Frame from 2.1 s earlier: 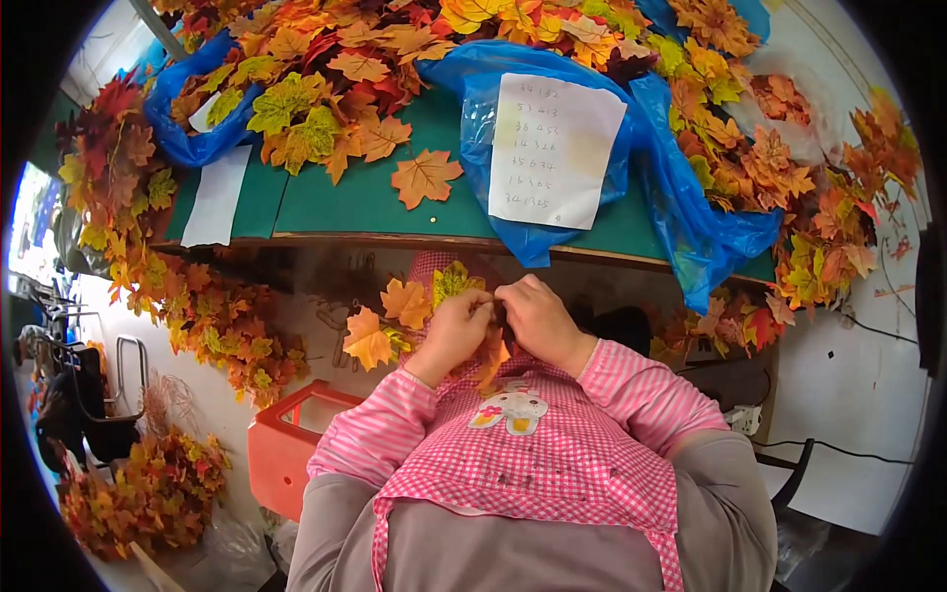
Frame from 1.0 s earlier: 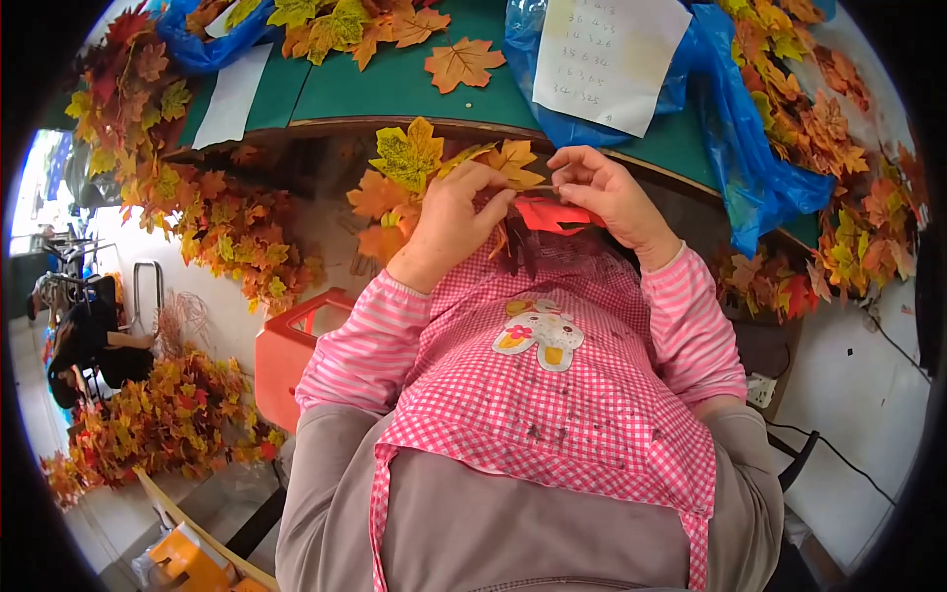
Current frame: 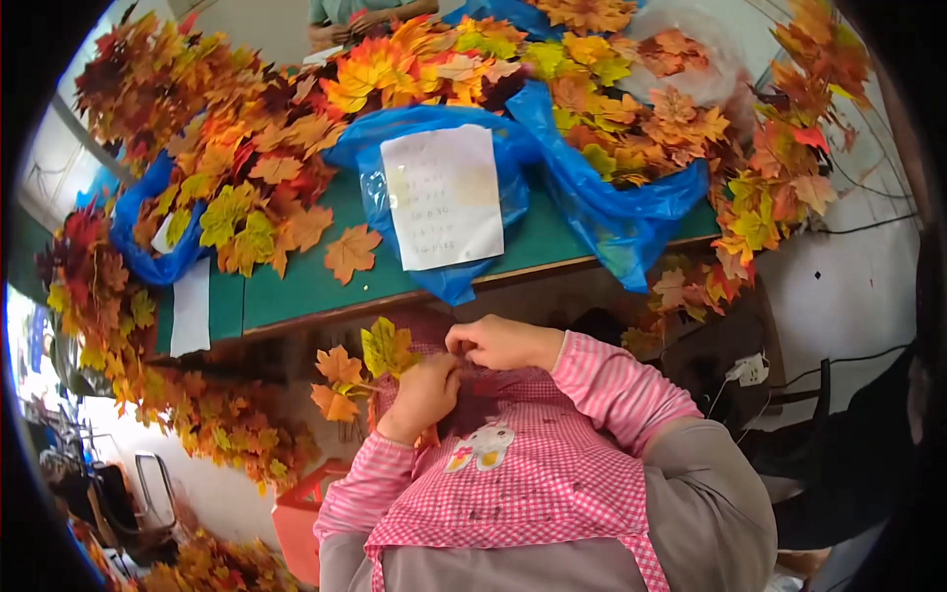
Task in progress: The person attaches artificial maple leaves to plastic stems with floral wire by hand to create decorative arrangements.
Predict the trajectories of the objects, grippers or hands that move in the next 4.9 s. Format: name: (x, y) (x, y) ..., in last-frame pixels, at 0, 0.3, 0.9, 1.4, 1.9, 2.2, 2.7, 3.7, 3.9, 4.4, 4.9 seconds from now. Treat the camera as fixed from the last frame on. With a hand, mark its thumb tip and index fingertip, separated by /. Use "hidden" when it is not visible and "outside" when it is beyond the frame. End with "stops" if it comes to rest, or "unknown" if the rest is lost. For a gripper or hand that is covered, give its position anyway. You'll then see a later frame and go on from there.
yellow-green maple leaf sprig: hidden hidden hidden (584, 95) (611, 76) (649, 96) (534, 308) (487, 366) (481, 368) (479, 368) (474, 374)
left hand: (458, 371)/(458, 366) (457, 362)/(462, 364) (464, 362)/(468, 365) (460, 364)/(466, 365) (463, 367)/(466, 369) (462, 373)/(464, 373) (463, 353)/(461, 350) (460, 351)/(458, 346) (460, 353)/(458, 348) (459, 355)/(456, 351) (456, 362)/(453, 357)
right hand: (470, 355)/(455, 349) (490, 339)/(485, 328) (620, 126)/(619, 126) (598, 111)/(598, 108) (648, 59)/(646, 61) (662, 76)/(661, 77) (528, 269)/(522, 263) (478, 339)/(470, 333) (476, 340)/(468, 334) (471, 342)/(468, 337) (464, 348)/(462, 345)

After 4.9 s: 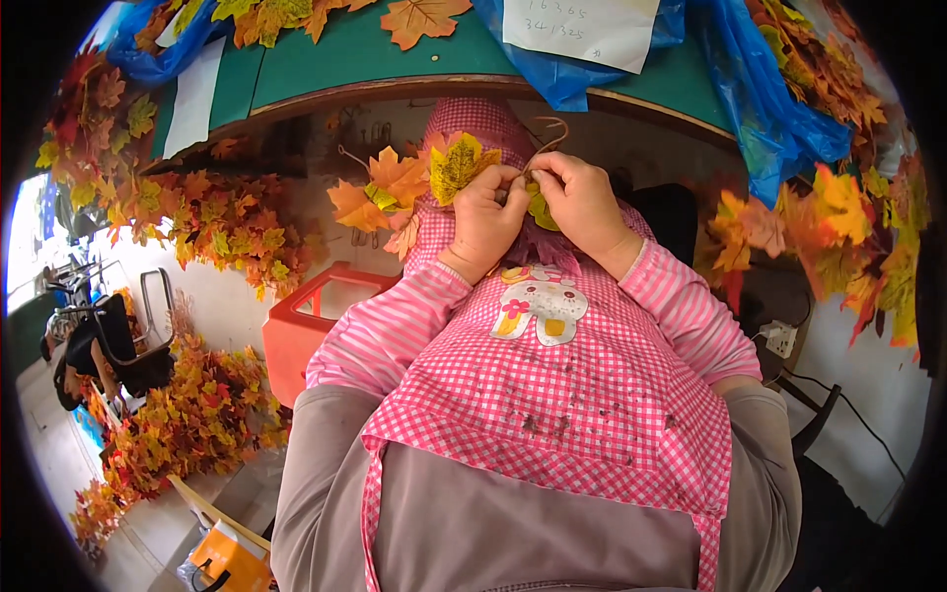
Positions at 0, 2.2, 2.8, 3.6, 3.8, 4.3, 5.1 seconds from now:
brown stem with multicolored maple leaves: (451, 192) (451, 194) (450, 191) (446, 187) (424, 191) (444, 195) (449, 162)
yellow-green maple leaf sprig: (543, 206) (546, 222) (548, 217) (549, 215) (528, 216) (522, 227) (514, 115)
left hand: (521, 184)/(519, 177) (522, 193)/(520, 187) (520, 188)/(518, 182) (510, 184)/(510, 171) (477, 184)/(478, 163) (441, 219)/(436, 195) (553, 276)/(566, 255)
right hand: (540, 171)/(537, 166) (537, 191)/(532, 187) (534, 184)/(528, 180) (560, 165)/(554, 150) (545, 177)/(541, 169) (544, 199)/(539, 190) (538, 145)/(538, 147)

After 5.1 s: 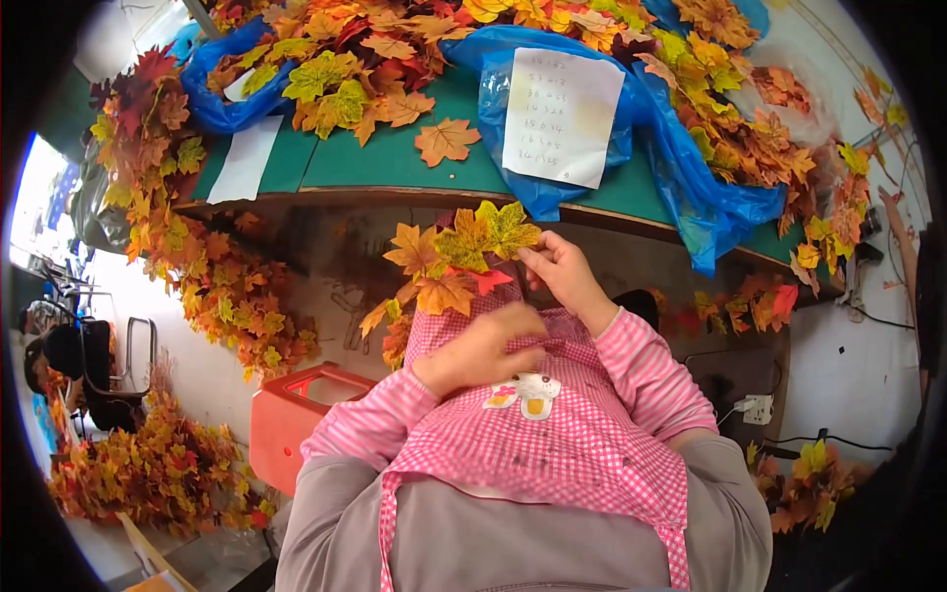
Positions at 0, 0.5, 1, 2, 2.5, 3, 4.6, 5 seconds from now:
brown stem with multicolored maple leaves: (451, 263) (441, 259) (453, 256) (437, 278) (440, 293) (440, 288) (436, 283) (431, 287)
yellow-green maple leaf sprig: (505, 228) (509, 235) (509, 255) (508, 289) (514, 296) (517, 300) hidden hidden
pale orange maple leaf sprig: hidden hidden (609, 32) (599, 28) (669, 29) (537, 280) (516, 288) (513, 304)
left hand: (534, 352)/(544, 334) (487, 262)/(499, 245) (505, 277)/(506, 266) (503, 287)/(502, 280) (506, 294)/(511, 286) (511, 278)/(513, 273) (503, 267)/(505, 273) (511, 284)/(507, 282)
right hand: (522, 252)/(522, 255) (530, 250)/(526, 263) (526, 258)/(528, 273) (618, 30)/(621, 29) (677, 26)/(672, 28) (534, 260)/(531, 261) (518, 273)/(514, 262) (549, 270)/(541, 260)

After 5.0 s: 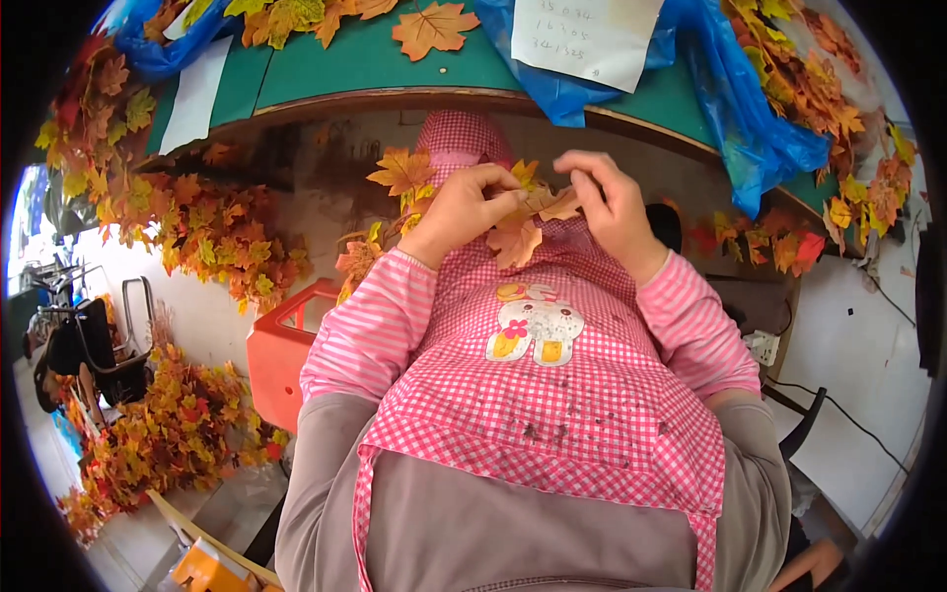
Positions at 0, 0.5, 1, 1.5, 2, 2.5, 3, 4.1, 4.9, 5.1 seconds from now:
brown stem with multicolored maple leaves: (425, 204) (437, 188) (446, 196) (445, 201) (439, 205) (444, 211) (440, 213) (441, 210) (433, 208) (437, 202)
pale orange maple leaf sprig: (525, 225) (546, 200) (518, 247) (534, 219) (541, 218) (548, 233) hidden hidden hidden hidden
salmon orange maple leaf sprig: outside outside outside outside (800, 25) (584, 240) (542, 231) (536, 230) (535, 213) (538, 206)
left hand: (521, 197)/(516, 194) (523, 191)/(523, 176) (513, 197)/(514, 193) (517, 200)/(515, 197) (521, 204)/(519, 200) (538, 226)/(533, 214) (521, 191)/(521, 186) (522, 194)/(522, 191) (506, 208)/(517, 184) (521, 192)/(528, 170)
right hand: (570, 186)/(559, 173) (551, 179)/(545, 176) (536, 232)/(540, 179) (752, 23)/(748, 16) (809, 10)/(800, 9) (594, 230)/(596, 220) (545, 197)/(543, 188) (538, 190)/(538, 184) (546, 178)/(530, 168) (549, 181)/(540, 172)

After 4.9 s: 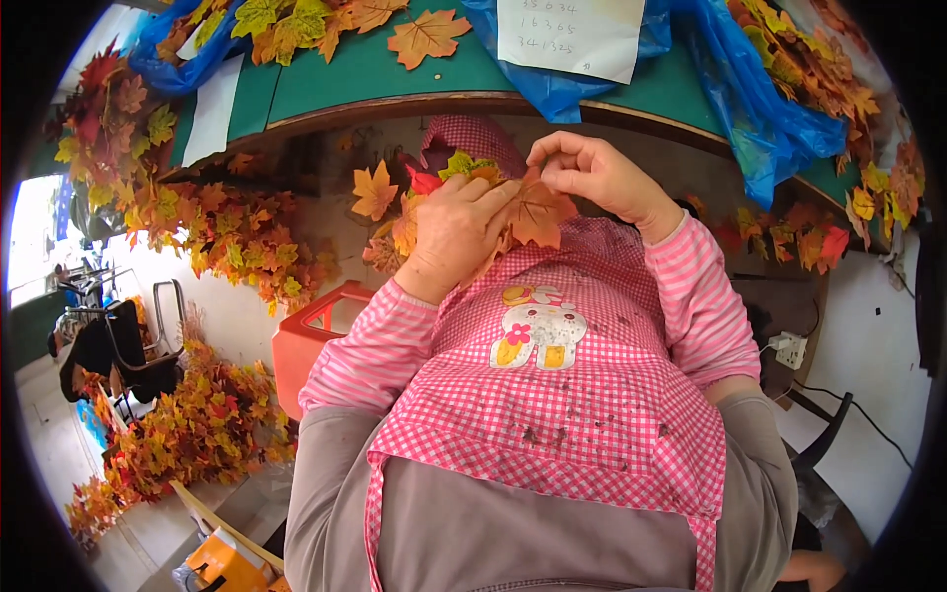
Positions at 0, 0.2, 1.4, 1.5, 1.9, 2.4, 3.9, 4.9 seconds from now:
brown stem with multicolored maple leaves: (436, 210) (441, 204) (456, 202) (456, 203) (458, 202) (457, 211) (447, 219) (447, 214)
salmon orange maple leaf sprig: (539, 212) (543, 204) (540, 211) (541, 210) (541, 210) (547, 214) (526, 240) (527, 236)
yellow-green maple leaf sprig: hidden hidden (771, 17) (771, 17) (767, 65) (775, 65) (574, 206) (559, 206)
left hand: (509, 207)/(518, 183) (523, 190)/(529, 169) (520, 188)/(521, 186) (521, 187)/(522, 186) (521, 187)/(522, 185) (525, 190)/(526, 187) stops
right hand: (546, 175)/(532, 167) (553, 179)/(543, 170) (787, 31)/(785, 19) (784, 26)/(779, 11) (773, 31)/(782, 35) (781, 52)/(785, 57) (564, 177)/(561, 174) (548, 177)/(547, 173)

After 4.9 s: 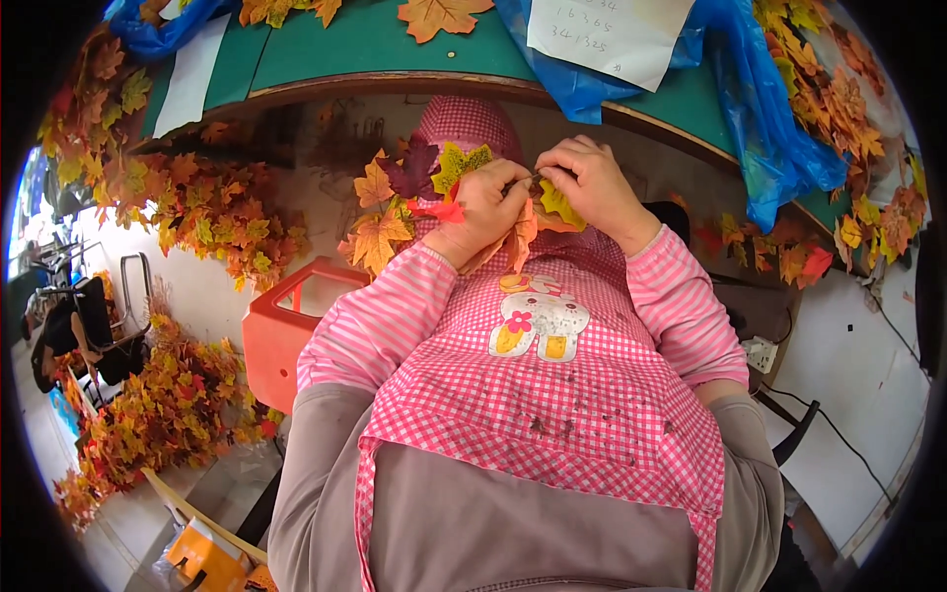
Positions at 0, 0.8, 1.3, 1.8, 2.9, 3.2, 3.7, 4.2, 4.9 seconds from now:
brown stem with multicolored maple leaves: (438, 200) (438, 201) (438, 204) (438, 203) (453, 195) (449, 183) (446, 184) (448, 178) (451, 174)
yellow-green maple leaf sprig: (559, 203) (555, 210) (547, 216) (544, 219) (553, 222) (544, 202) stops
bright yellow maple leaf cluster: hidden hidden hidden hidden hidden hidden (802, 63) (814, 85) (784, 104)
right hand: (549, 171)/(547, 166) (545, 179)/(541, 175) (538, 182)/(535, 174) (540, 185)/(537, 175) (558, 179)/(553, 161) (559, 180)/(554, 166) (748, 123)/(742, 119) (859, 80)/(840, 77) (813, 103)/(810, 111)

